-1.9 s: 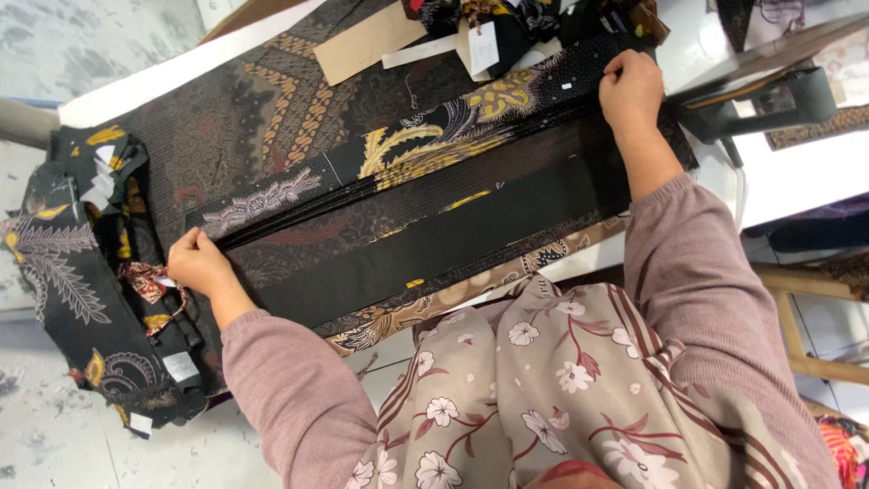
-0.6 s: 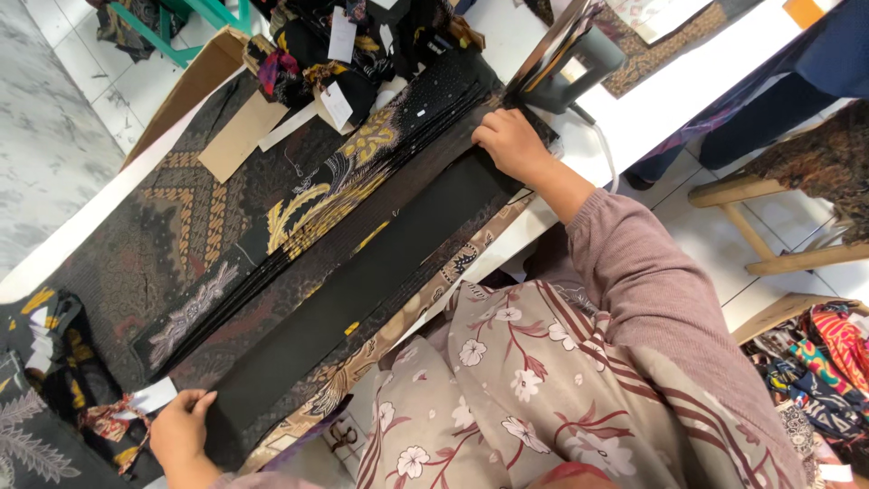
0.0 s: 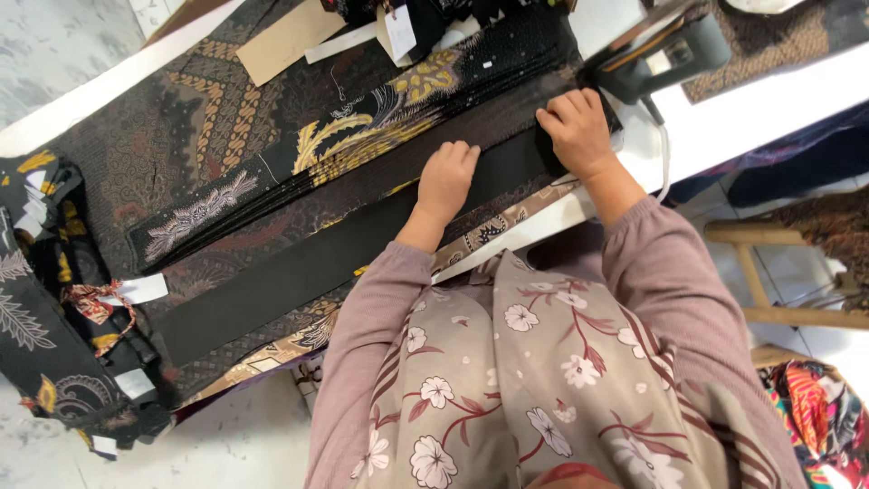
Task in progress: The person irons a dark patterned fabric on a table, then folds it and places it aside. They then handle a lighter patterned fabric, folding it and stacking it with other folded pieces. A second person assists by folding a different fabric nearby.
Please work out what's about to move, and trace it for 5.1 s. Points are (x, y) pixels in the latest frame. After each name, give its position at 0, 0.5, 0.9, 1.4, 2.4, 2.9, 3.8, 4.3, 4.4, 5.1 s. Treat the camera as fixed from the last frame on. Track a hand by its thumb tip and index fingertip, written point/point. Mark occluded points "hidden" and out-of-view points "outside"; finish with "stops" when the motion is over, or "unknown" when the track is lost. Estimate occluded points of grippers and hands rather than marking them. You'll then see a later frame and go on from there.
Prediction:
grey electric iron: (657, 52) (657, 52) (657, 52) (645, 60) (527, 126) (436, 174) (328, 239) (287, 263) (285, 264) (213, 300)
black fabric strip with yellow marks: (360, 244) (363, 238) (383, 252) stops
left hand: (472, 165)/(479, 145) (486, 167)/(482, 140) (503, 155)/(541, 111) (502, 160)/(542, 119) (385, 221)/(387, 198) (353, 245)/(355, 221) (273, 297)/(271, 279) (207, 331)/(200, 312) (210, 331)/(202, 312) (156, 360)/(147, 346)
right hand: (549, 119)/(540, 112) (563, 120)/(551, 98) (582, 117)/(569, 96) (622, 62)/(664, 56) (519, 148)/(546, 110) (433, 198)/(456, 161) (336, 254)/(345, 217) (299, 277)/(301, 240) (297, 277)/(300, 241) (218, 314)/(215, 279)

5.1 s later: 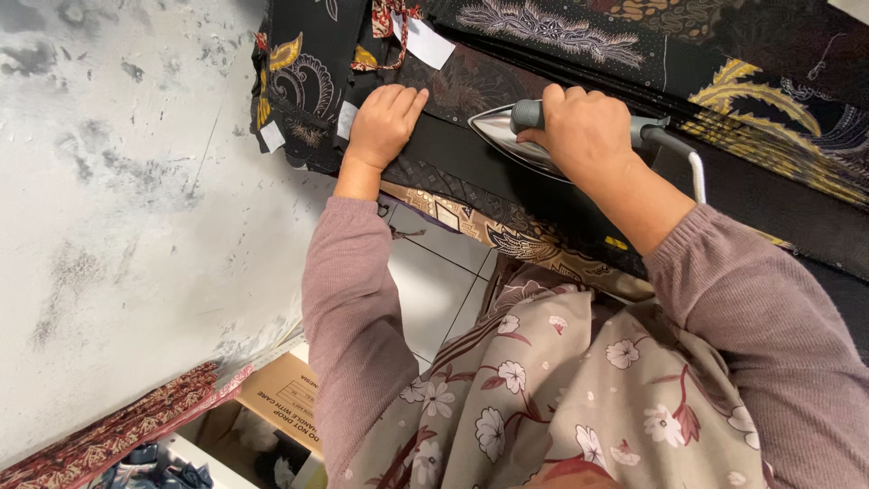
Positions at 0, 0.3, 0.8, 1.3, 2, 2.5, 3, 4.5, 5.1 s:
grey electric iron: (557, 136) (545, 127) (496, 100) (483, 100) (633, 139) outside outside stops
black fabric strip with yellow marks: (597, 217) (597, 217) (597, 217) (597, 217) (597, 217) (597, 217) (609, 180) (716, 59) hidden
stack of black and gold batik strips: (740, 111) (740, 111) (740, 111) (740, 111) (740, 111) (740, 111) (740, 111) (750, 69) (786, 54)
left hand: (415, 109)/(425, 90) (406, 98)/(411, 75) (404, 117)/(405, 87) (406, 123)/(387, 81) (408, 108)/(409, 81) (486, 68)/(486, 52) (485, 97)/(489, 93) outside outside
right hand: (520, 141)/(564, 113) (510, 130)/(554, 104) (460, 104)/(496, 73) (446, 104)/(482, 72) (588, 147)/(617, 118) outside outside outside outside

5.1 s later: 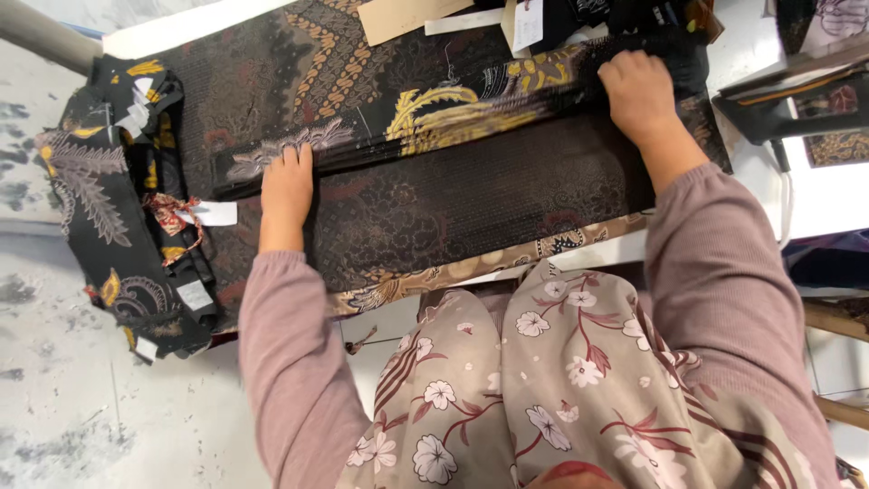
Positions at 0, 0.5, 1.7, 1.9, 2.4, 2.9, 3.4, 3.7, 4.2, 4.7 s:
stack of black and gold batik strips: (455, 115) (471, 178) (387, 206) (396, 236) (402, 222) (416, 186) (382, 39) stops
black batik strips with leaf motif: (98, 224) (98, 224) (98, 224) (98, 224) (98, 224) (98, 224) (98, 224) (134, 338) (19, 332) (362, 183)
left hand: (301, 168)/(302, 150) (281, 231)/(277, 217) (342, 271)/(344, 203) (296, 265)/(293, 245) (351, 237)/(342, 201) (328, 221)/(321, 198) (197, 171)/(113, 157) (118, 256)/(68, 242) outside (223, 268)/(219, 233)
right hand: (614, 82)/(607, 75) (664, 134)/(655, 121) (462, 228)/(434, 176) (453, 245)/(433, 209) (463, 218)/(453, 194) (509, 163)/(495, 140) (450, 104)/(446, 58) (458, 103)/(462, 61) (354, 239)/(338, 175) (496, 159)/(481, 134)

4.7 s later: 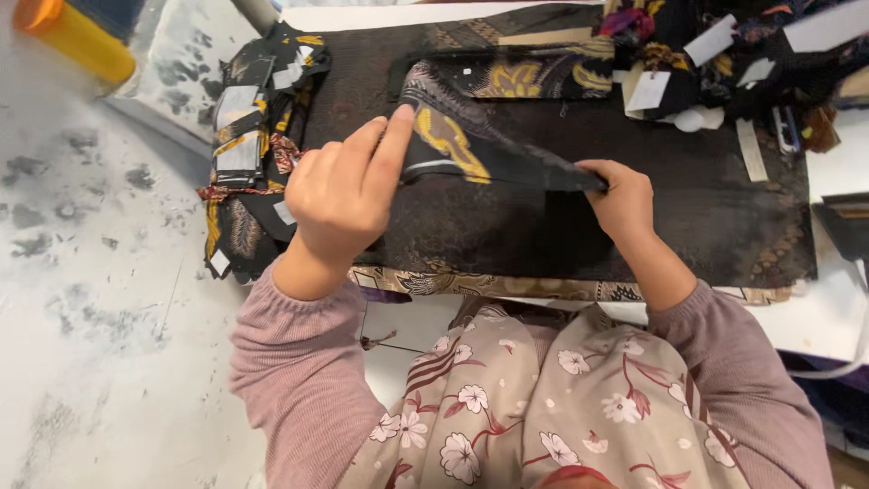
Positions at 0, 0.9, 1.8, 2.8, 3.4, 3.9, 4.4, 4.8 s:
grey electric iron: (846, 231) (846, 231) (846, 231) (846, 231) (846, 231) (846, 231) outside outside
black batik strips with leaf motif: (482, 147) (569, 231) (557, 200) (580, 192) (572, 198) (557, 200) stops
left hand: (382, 147)/(404, 110) (337, 199)/(339, 183) (671, 208)/(671, 192) (671, 200)/(695, 188) (662, 219)/(685, 197) (692, 219)/(749, 203) (681, 220)/(743, 209) (665, 216)/(710, 201)
right hand: (589, 181)/(584, 153) (809, 250)/(811, 245) (770, 211)/(781, 209) (780, 209)/(779, 206) (794, 213)/(782, 197) (823, 225)/(835, 198) outside (804, 181)/(838, 188)

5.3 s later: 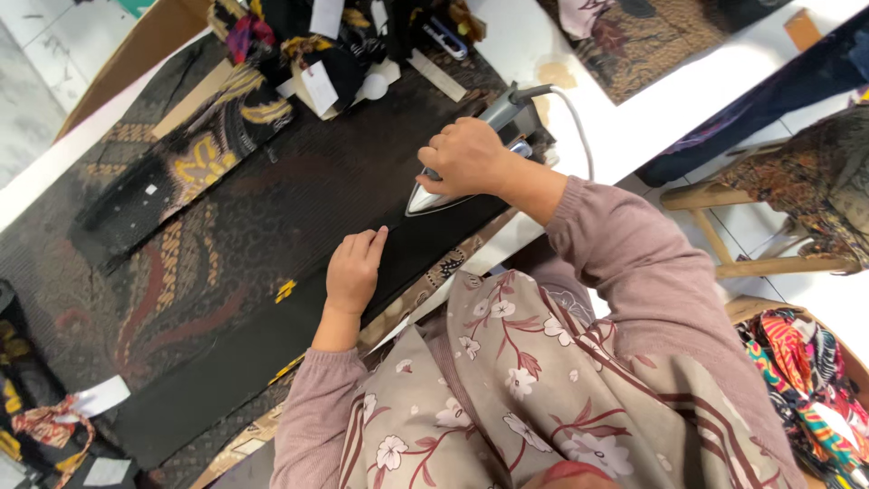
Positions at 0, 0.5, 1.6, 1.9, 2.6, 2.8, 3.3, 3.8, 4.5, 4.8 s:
grey electric iron: (468, 160) (461, 155) (484, 145) (493, 146) (416, 209) (403, 218) (334, 278) (284, 316) (220, 358) (196, 375)
left hand: (378, 250)/(383, 227) (366, 255)/(371, 232) (381, 260)/(390, 238) (386, 249)/(393, 223) (301, 301)/(305, 285) (289, 318)/(292, 299) (263, 347)/(265, 325) (222, 385)/(218, 365) (163, 423)/(158, 412) (136, 445)/(130, 430)
right hand: (424, 179)/(443, 163) (441, 189)/(446, 147) (460, 190)/(485, 152) (471, 185)/(502, 145) (398, 237)/(420, 203) (384, 246)/(403, 210) (322, 303)/(332, 264) (280, 335)/(281, 298) (216, 378)/(214, 341) (191, 398)/(187, 360)

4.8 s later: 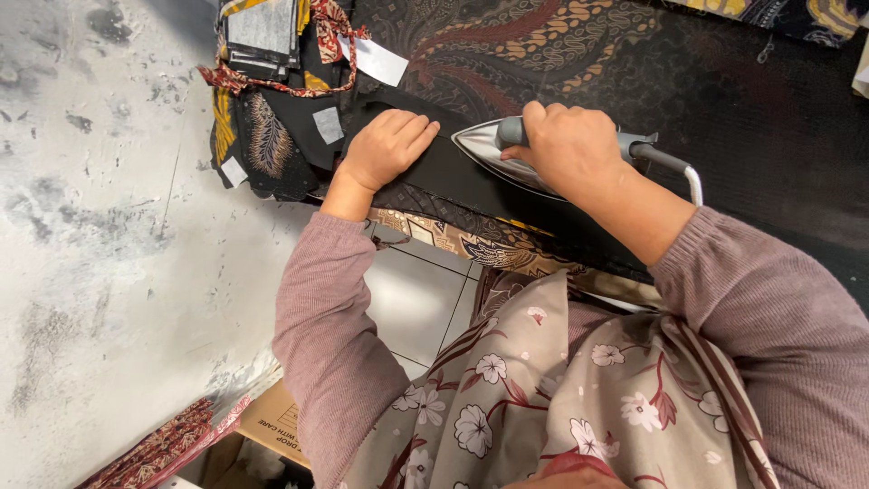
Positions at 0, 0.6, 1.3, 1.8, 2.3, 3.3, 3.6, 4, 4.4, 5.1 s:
grey electric iron: (543, 152) (495, 134) (416, 97) (482, 98) (716, 4) (837, 40) (851, 47) stops
left hand: (422, 140)/(434, 124) (378, 118)/(382, 105) (350, 110)/(334, 75) (349, 105)/(325, 64) unknown
right hand: (502, 158)/(544, 128) (447, 135)/(486, 105) (370, 107)/(393, 85) (473, 121)/(488, 97) (801, 80)/(860, 54) outside outside outside outside outside

